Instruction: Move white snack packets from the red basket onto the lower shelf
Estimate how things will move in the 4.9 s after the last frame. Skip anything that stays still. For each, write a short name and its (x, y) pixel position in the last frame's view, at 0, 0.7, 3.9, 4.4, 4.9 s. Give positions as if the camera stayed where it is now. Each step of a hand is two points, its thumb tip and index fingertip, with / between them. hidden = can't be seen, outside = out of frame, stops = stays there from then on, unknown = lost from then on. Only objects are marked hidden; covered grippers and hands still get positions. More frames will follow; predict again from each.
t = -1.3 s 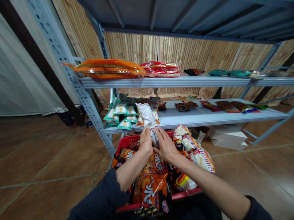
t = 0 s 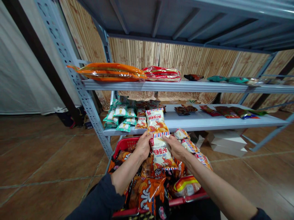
white twin snack packet strip: (160, 136) (158, 137) (140, 111) stops
left hand: (154, 133)/(154, 128) (155, 133)/(155, 131) (137, 120)/(138, 114) (140, 123)/(142, 116) (140, 123)/(143, 116)
right hand: (163, 137)/(159, 135) (162, 137)/(160, 134) (137, 106)/(136, 103) (137, 104)/(137, 102) (144, 103)/(143, 101)

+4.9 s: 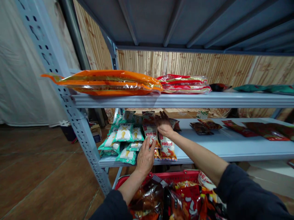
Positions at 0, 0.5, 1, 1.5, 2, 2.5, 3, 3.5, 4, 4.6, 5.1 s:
white twin snack packet strip: (208, 182) (208, 182) (208, 182) (208, 182) outside (205, 188) (175, 191) (182, 200) outside (170, 203) (184, 205)
left hand: (151, 151)/(156, 141) (166, 169)/(168, 161) outside outside outside (182, 212)/(185, 199) (153, 203)/(148, 190) outside/(150, 208) unknown
right hand: (156, 122)/(155, 118) (193, 141)/(189, 134) (258, 201)/(251, 199) outside outside (261, 211)/(251, 204) outside/(207, 198) (207, 208)/(198, 204) outside (225, 212)/(212, 179) (225, 199)/(201, 189)

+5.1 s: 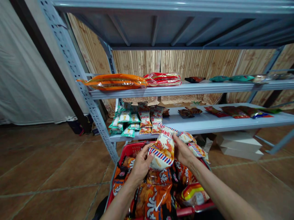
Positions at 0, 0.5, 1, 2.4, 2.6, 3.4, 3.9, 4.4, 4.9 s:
white twin snack packet strip: (162, 151) (162, 149) (165, 157) (166, 160) (168, 159) (170, 151) (168, 145) (167, 145) (166, 144)
left hand: (156, 155)/(154, 144) (159, 146)/(161, 141) (164, 153)/(161, 143) (166, 154)/(165, 147) (168, 154)/(167, 146) (169, 141)/(169, 140) (165, 135)/(168, 135) (164, 133)/(167, 134) (163, 133)/(166, 134)
right hand: (174, 135)/(167, 136) (168, 129)/(166, 124) (175, 134)/(172, 130) (174, 139)/(169, 138) (175, 138)/(170, 138) (175, 127)/(173, 127) (171, 121)/(170, 122) stops

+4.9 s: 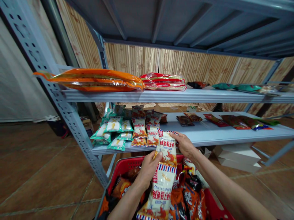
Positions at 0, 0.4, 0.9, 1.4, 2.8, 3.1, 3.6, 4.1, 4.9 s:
white twin snack packet strip: (165, 168) (162, 166) (159, 165) (160, 168) (166, 175) (160, 170) (166, 164) stops
left hand: (162, 154)/(165, 153) (160, 151)/(161, 148) (159, 151)/(160, 150) (158, 157)/(159, 156) (158, 163)/(162, 163) (150, 156)/(153, 156) (160, 157)/(160, 156) (161, 160)/(159, 159) (156, 158)/(157, 156)
right hand: (171, 134)/(168, 135) (168, 133)/(166, 134) (165, 133)/(162, 133) (165, 131)/(166, 136) (172, 150)/(168, 145) (173, 173)/(166, 168) (179, 170)/(171, 158) (175, 152)/(168, 145) (172, 149)/(168, 145)

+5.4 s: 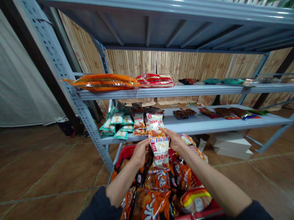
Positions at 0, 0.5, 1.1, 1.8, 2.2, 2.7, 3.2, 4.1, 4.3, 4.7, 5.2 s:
white twin snack packet strip: (158, 139) (158, 141) (163, 145) (164, 148) (162, 148) (161, 149) (161, 150) (163, 153) (164, 144) (155, 148) (156, 147)
left hand: (151, 141)/(154, 142) (151, 137)/(152, 137) (154, 133)/(154, 134) (158, 140)/(157, 136) (157, 141)/(156, 137) (156, 143)/(155, 139) (157, 146)/(157, 140) (155, 144)/(155, 142) (152, 140)/(151, 137) (151, 142)/(150, 137) (151, 143)/(152, 138)
right hand: (163, 131)/(162, 130) (166, 132)/(162, 134) (172, 156)/(167, 147) (171, 160)/(168, 150) (169, 162)/(166, 151) (169, 155)/(165, 146) (169, 149)/(165, 144) (167, 143)/(164, 140) (163, 140)/(161, 138) (151, 159)/(145, 150) (160, 124)/(159, 124)

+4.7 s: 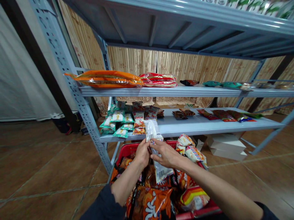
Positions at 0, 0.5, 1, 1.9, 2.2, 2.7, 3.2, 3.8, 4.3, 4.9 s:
white twin snack packet strip: (157, 147) (157, 146) (156, 146) (153, 141) (154, 141) (156, 138) (156, 137) (161, 131) (165, 140) (166, 138)
left hand: (153, 140)/(152, 136) (154, 142)/(154, 136) (154, 140)/(155, 138) (148, 137)/(149, 136) (150, 137)/(151, 136) (151, 135)/(152, 135) (151, 134)/(152, 133) (160, 134)/(161, 131) (156, 136)/(158, 139) (165, 147)/(166, 145)
right hand: (153, 156)/(147, 148) (163, 123)/(161, 123) (163, 117)/(164, 112) (160, 119)/(160, 118) (161, 128)/(160, 131) (162, 133)/(160, 133) (164, 142)/(161, 135) (158, 142)/(162, 129) (168, 138)/(165, 137) (170, 135)/(165, 135)

